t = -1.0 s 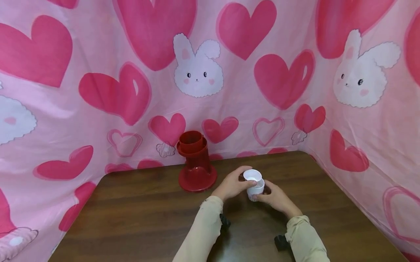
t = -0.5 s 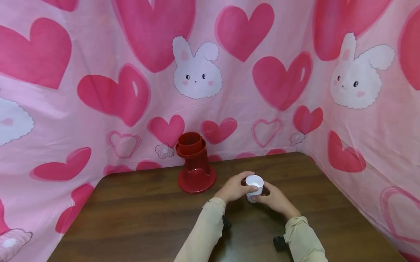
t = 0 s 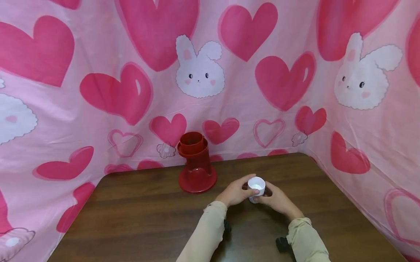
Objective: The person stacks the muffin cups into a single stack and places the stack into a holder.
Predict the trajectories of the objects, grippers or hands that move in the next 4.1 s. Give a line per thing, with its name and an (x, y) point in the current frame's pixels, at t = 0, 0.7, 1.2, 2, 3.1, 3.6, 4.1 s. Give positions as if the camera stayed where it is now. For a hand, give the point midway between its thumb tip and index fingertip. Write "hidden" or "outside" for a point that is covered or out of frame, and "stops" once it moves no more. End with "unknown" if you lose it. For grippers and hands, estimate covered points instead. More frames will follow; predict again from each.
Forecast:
white muffin cup: (257, 186) (255, 186) (246, 179) (225, 149) (193, 127) (190, 132) (193, 135)
stack of white muffin cups: (255, 196) (255, 197) (246, 191) (224, 160) (193, 136) (191, 140) (193, 141)
left hand: (259, 185) (255, 186) (244, 183) (220, 152) (187, 128) (185, 133) (187, 137)
right hand: (256, 192) (258, 190) (249, 183) (227, 152) (195, 129) (193, 133) (195, 136)

